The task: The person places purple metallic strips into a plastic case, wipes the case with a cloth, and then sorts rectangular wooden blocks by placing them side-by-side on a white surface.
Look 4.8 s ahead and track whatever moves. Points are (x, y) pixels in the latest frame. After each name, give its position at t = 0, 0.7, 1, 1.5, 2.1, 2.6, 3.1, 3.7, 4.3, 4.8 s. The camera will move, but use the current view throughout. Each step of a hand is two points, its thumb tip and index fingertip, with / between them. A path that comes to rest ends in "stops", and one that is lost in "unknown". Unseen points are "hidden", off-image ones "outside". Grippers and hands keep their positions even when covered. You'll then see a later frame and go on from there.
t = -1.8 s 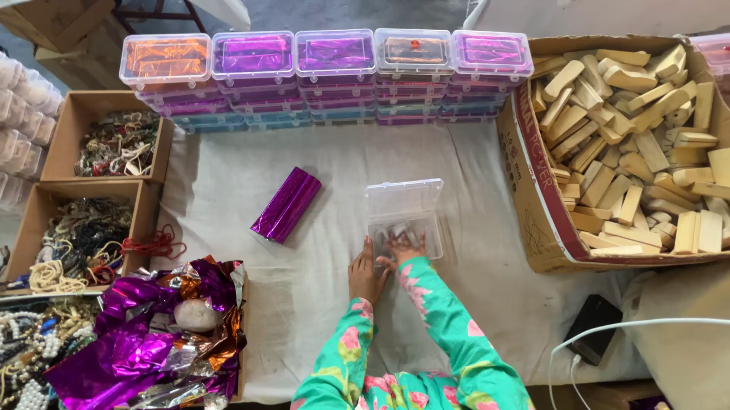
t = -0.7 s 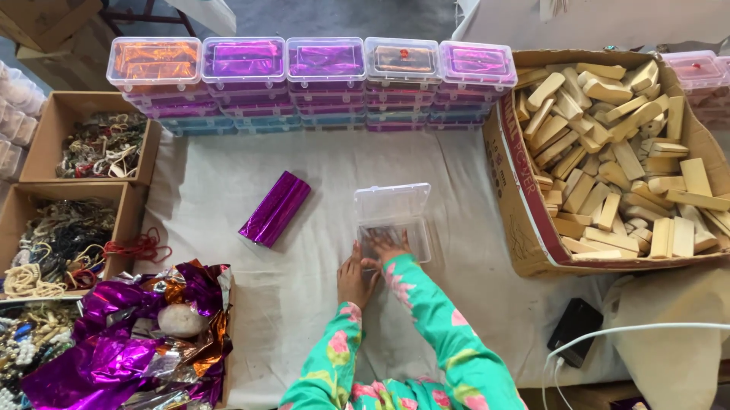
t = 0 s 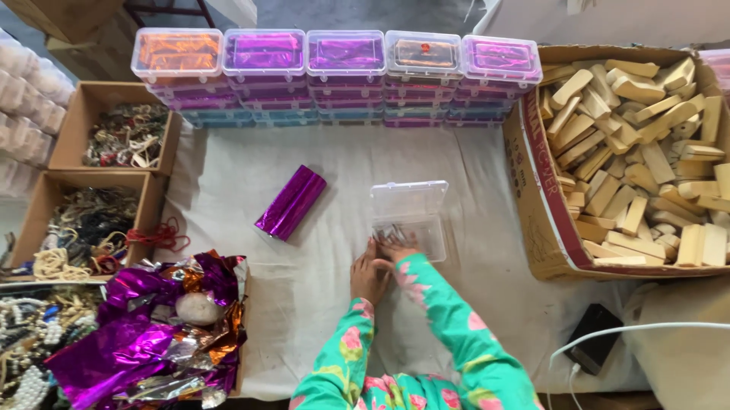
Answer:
small white cloth: (391, 236) (415, 238) (398, 247) (393, 244) (392, 237) (421, 250) (424, 244) (422, 247) (463, 230) (468, 260)
right hand: (375, 265)/(377, 240) (393, 260)/(401, 238) (375, 274)/(378, 252) (375, 276)/(378, 261) (373, 267)/(376, 242) (389, 267)/(411, 247) (387, 264)/(420, 240) (400, 261)/(414, 241) (477, 236)/(473, 224) (399, 270)/(410, 243)

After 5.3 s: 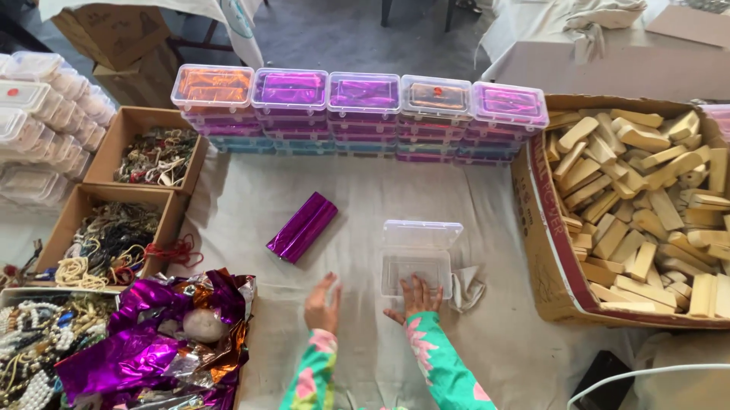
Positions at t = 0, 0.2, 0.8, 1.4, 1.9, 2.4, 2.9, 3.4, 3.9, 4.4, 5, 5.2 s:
purple foil-wrapped strip: (310, 231) (310, 231) (312, 232) (337, 262) (383, 283) (398, 281) (408, 276) stops
left hand: (341, 287)/(333, 275) (325, 269)/(313, 253) (308, 237)/(307, 234) (336, 278)/(325, 258) (385, 294)/(375, 271) (403, 298)/(393, 269) (399, 280)/(382, 271) (395, 286)/(392, 270) (396, 284)/(393, 272) (378, 277)/(375, 260) (379, 282)/(364, 262) (376, 281)/(365, 265)
right hand: (384, 312)/(402, 278) (382, 315)/(402, 280) (383, 316)/(402, 281) (384, 313)/(402, 281) (400, 284)/(397, 264) (405, 288)/(404, 274) (412, 287)/(421, 266) (410, 295)/(416, 274) (414, 301)/(419, 270) (436, 282)/(434, 276) (432, 281)/(444, 261) (429, 282)/(446, 270)

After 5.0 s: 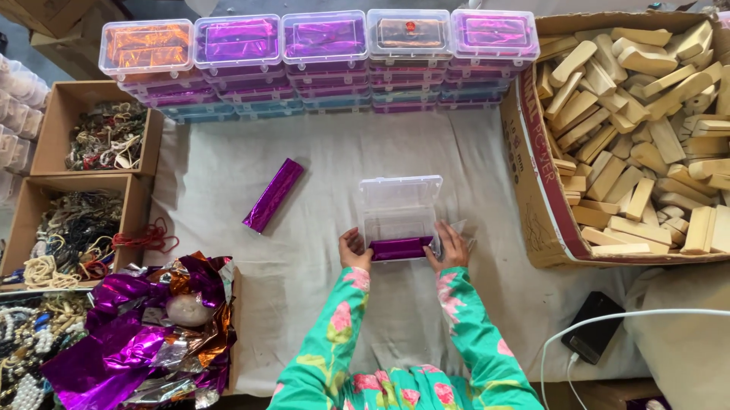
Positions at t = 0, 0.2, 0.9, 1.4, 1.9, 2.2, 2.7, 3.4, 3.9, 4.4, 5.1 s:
purple foil-wrapped strip: (401, 248) (403, 246) (390, 245) (386, 247) stops
purple foil-wrapped strip: (273, 195) (273, 195) (273, 195) (273, 195) (273, 195) (277, 193) (288, 205) (363, 248) (373, 254) (380, 255) (378, 245)
left hand: (372, 248)/(355, 229) (370, 246)/(357, 232) (356, 237)/(351, 233) (370, 244)/(361, 237) (312, 215)/(298, 197) (283, 203)/(269, 183) (291, 219)/(281, 200) (375, 259)/(366, 236) (382, 268)/(373, 235) (371, 258)/(362, 233) (359, 240)/(358, 230)
right hand: (425, 245)/(437, 223) (423, 246)/(439, 231) (408, 257)/(414, 237) (413, 259)/(416, 239) (412, 265)/(414, 244) (411, 266)/(412, 244) (407, 271)/(411, 246) (377, 276)/(390, 241) (391, 263)/(391, 246) (396, 264)/(399, 248) (395, 257)/(400, 234)

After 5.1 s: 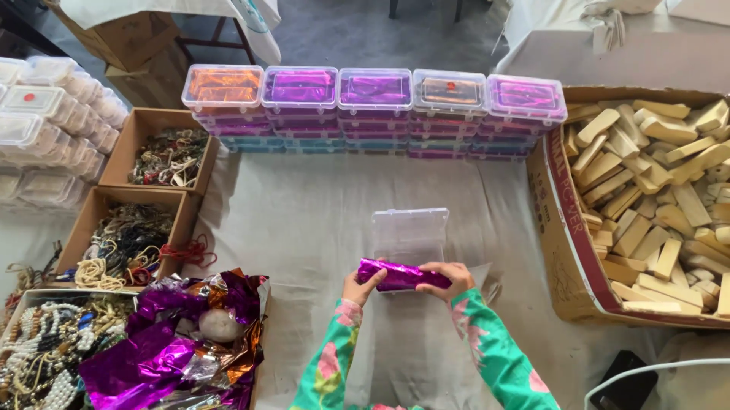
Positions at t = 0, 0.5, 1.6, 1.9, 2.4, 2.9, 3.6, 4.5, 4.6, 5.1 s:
clear plastic case with hinged lid: (408, 253) (408, 253) (408, 261) (406, 257) (403, 257) (404, 256) (406, 256) (406, 265) stops
purple foil-wrapped strip: (404, 276) (399, 261) stops
left hand: (384, 271)/(382, 261) (387, 264)/(378, 255) (382, 258)/(374, 251) (374, 259)/(372, 256) (376, 263)/(362, 255) (373, 263)/(362, 254) (372, 260)/(365, 250) (381, 266)/(366, 250) (383, 274)/(368, 255) (381, 277)/(370, 264)
right hand: (418, 290)/(424, 268) (411, 269)/(418, 250) (426, 260)/(428, 248) (437, 251)/(441, 239) (428, 258)/(435, 239) (434, 258)/(438, 244) (442, 254)/(446, 245) (446, 259)/(439, 261) (442, 267)/(438, 265) (432, 281)/(434, 274)

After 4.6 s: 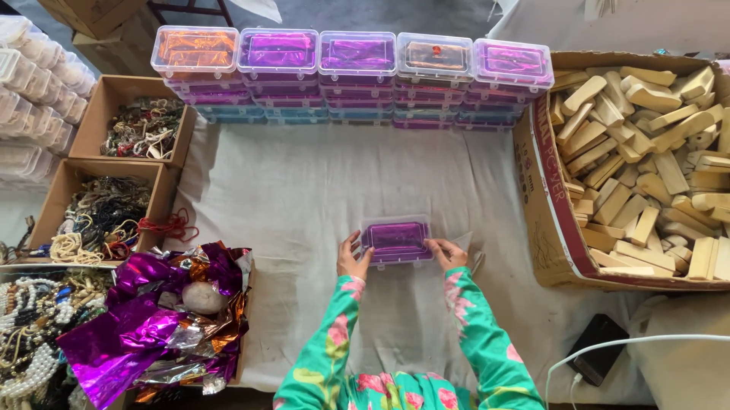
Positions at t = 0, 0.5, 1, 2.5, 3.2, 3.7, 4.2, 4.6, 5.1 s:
small white cloth: (470, 255) (470, 255) (470, 255) (410, 247) (384, 260) (393, 257) (404, 248) (393, 255) (403, 256)
left hand: (373, 249)/(357, 230) (370, 252)/(360, 239) (374, 266)/(366, 247) (376, 270)/(366, 248) (363, 272)/(368, 247) (369, 275)/(369, 247) (374, 271)/(366, 247) stops
right hand: (431, 242)/(427, 240) (422, 256)/(424, 249) (413, 266)/(417, 251) (396, 277)/(410, 237) (365, 297)/(378, 250) (380, 293)/(388, 249) (387, 280)/(396, 240) (381, 297)/(390, 247) (389, 289)/(394, 249)

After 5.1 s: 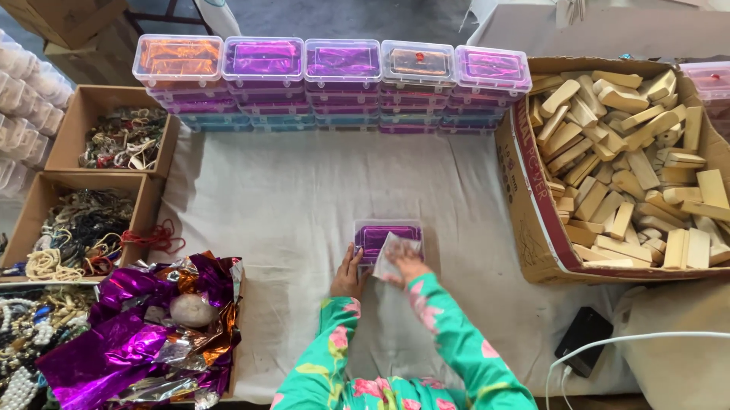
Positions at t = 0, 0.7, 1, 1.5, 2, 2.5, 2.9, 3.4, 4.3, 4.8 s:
small white cloth: (395, 255) (403, 231) (380, 256) (377, 251) (371, 247) (390, 251) (398, 253) (380, 241) (410, 243) (399, 243)
right hand: (382, 289)/(386, 249) (377, 246)/(393, 215) (361, 285)/(367, 244) (360, 284)/(365, 238) (344, 284)/(361, 236) (365, 287)/(375, 239) (374, 286)/(391, 240) (357, 274)/(373, 230) (391, 262)/(398, 231) (380, 261)/(389, 231)

